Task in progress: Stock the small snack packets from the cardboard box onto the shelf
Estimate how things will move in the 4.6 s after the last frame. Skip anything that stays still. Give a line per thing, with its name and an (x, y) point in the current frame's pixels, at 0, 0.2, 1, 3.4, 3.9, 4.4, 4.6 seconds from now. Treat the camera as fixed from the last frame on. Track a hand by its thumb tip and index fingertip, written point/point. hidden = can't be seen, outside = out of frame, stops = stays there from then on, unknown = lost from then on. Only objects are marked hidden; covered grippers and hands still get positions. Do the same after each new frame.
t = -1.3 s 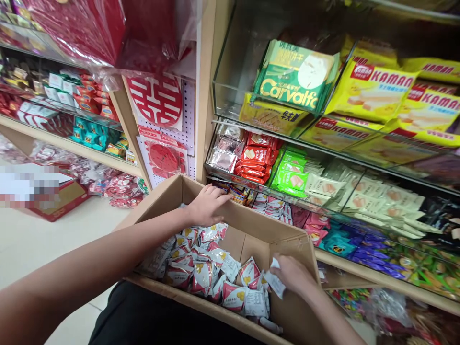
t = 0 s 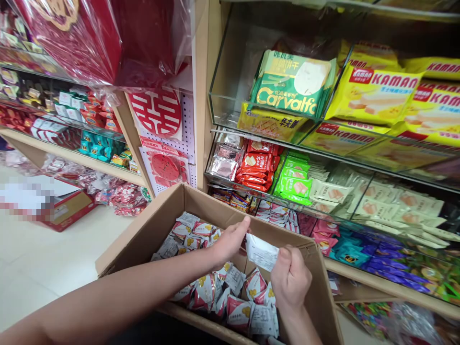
white and pink snack packet: (255, 285) (255, 285) (255, 285) (255, 285) (247, 290) (247, 277) (246, 270)
left hand: (253, 217)/(251, 238) (264, 242)/(265, 251) (264, 253)/(254, 238) (232, 249)/(238, 210) (232, 244)/(239, 211) (232, 238)/(239, 211) (232, 235)/(240, 210)
right hand: (279, 248)/(276, 257) (275, 265)/(270, 261) (269, 252)/(266, 247) (280, 227)/(280, 221) (255, 300)/(247, 278) unknown

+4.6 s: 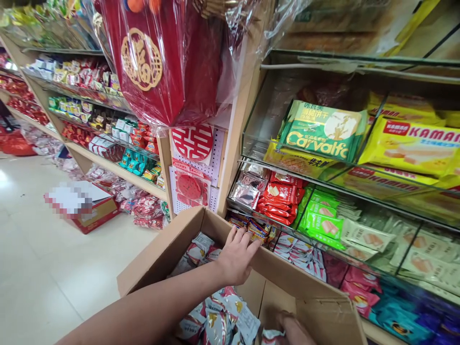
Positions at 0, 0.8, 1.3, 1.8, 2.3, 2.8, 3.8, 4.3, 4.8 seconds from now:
white and pink snack packet: (266, 316) (270, 273) (267, 277) (267, 281) (269, 273) (270, 282) hidden hidden hidden
left hand: (252, 269)/(262, 242) (263, 247)/(259, 264) (261, 245)/(253, 259) (260, 246)/(256, 259) (275, 262)/(266, 260) (271, 258)/(265, 268) (251, 270)/(257, 235) (250, 270)/(257, 234) (247, 271)/(258, 235)
right hand: (285, 339)/(279, 333) (289, 263)/(278, 268) (285, 267)/(279, 275) (288, 268)/(281, 280) (278, 275)/(276, 268) (279, 289)/(277, 281) unknown

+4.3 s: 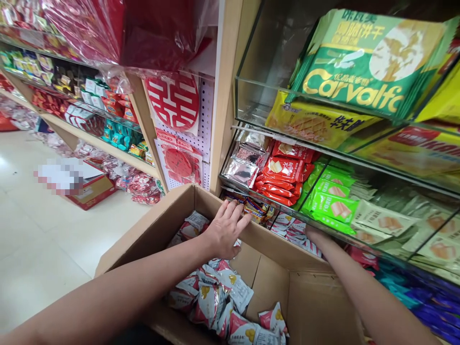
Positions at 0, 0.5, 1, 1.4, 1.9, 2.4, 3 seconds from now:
white and pink snack packet: (240, 292) (240, 292) (240, 294) (267, 277) (269, 268) (275, 280) (270, 271)
left hand: (241, 250)/(251, 214) (238, 251)/(251, 216) (236, 253)/(251, 217) (263, 252)/(265, 242) (264, 241)/(261, 255) (272, 248)/(272, 273) (271, 272)/(266, 254)

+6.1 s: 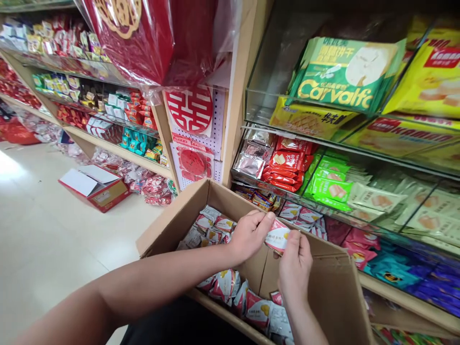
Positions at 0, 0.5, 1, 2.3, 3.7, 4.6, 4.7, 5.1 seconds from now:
white and pink snack packet: (277, 236) (279, 241) (285, 252) (289, 215) hidden hidden hidden hidden
white and pink snack packet: hidden hidden hidden hidden (286, 239) (338, 234) (337, 231) (292, 215)
left hand: (272, 214)/(265, 233) (270, 221)/(261, 237) (280, 231)/(276, 243) (246, 231)/(256, 200) (278, 217)/(272, 233) (277, 221)/(274, 211) (271, 225)/(269, 214) (265, 243)/(270, 217)
right hand: (293, 234)/(283, 240) (300, 237)/(290, 242) (285, 250)/(288, 243) (288, 218)/(291, 212) (299, 236)/(284, 236) (332, 235)/(339, 229) (333, 234)/(337, 228) (294, 220)/(292, 213)

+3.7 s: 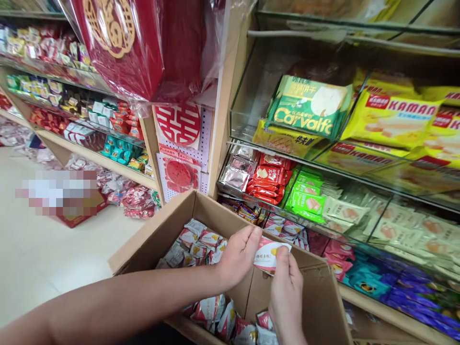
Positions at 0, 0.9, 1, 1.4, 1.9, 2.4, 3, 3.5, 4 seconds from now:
white and pink snack packet: (270, 255) (319, 248) (318, 245) (278, 229) (272, 230) stops
left hand: (261, 232)/(256, 249) (262, 237)/(260, 225) (257, 240)/(255, 229) (251, 260)/(255, 232) (251, 255)/(255, 229) (252, 258)/(255, 231) (253, 267)/(257, 235) (255, 262)/(258, 233) (254, 260)/(257, 231)
right hand: (281, 251)/(268, 251) (313, 250)/(320, 243) (315, 248)/(319, 242) (280, 234)/(278, 227) (273, 233)/(270, 224) (272, 232)/(267, 220) (275, 233)/(271, 220) (276, 240)/(274, 235) (273, 242)/(273, 237)

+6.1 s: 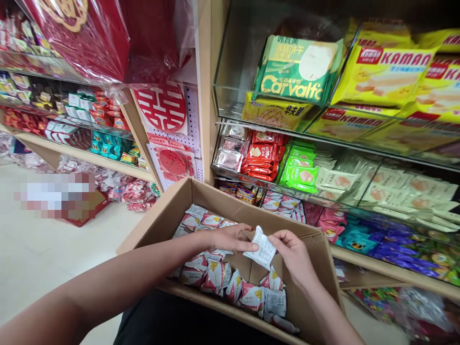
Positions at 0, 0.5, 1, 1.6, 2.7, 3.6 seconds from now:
white and pink snack packet: (261, 247) (262, 235) (257, 233) (263, 237) (302, 214) hidden
left hand: (259, 250)/(257, 236) (255, 217)/(248, 224) (250, 209)/(245, 218) (259, 243)/(262, 215) (243, 226)/(251, 202) (243, 241)/(250, 207)
right hand: (271, 238)/(273, 241) (274, 229)/(271, 231) (275, 221)/(271, 236) (284, 247)/(283, 232) (308, 218)/(303, 208) (286, 205)/(283, 198)

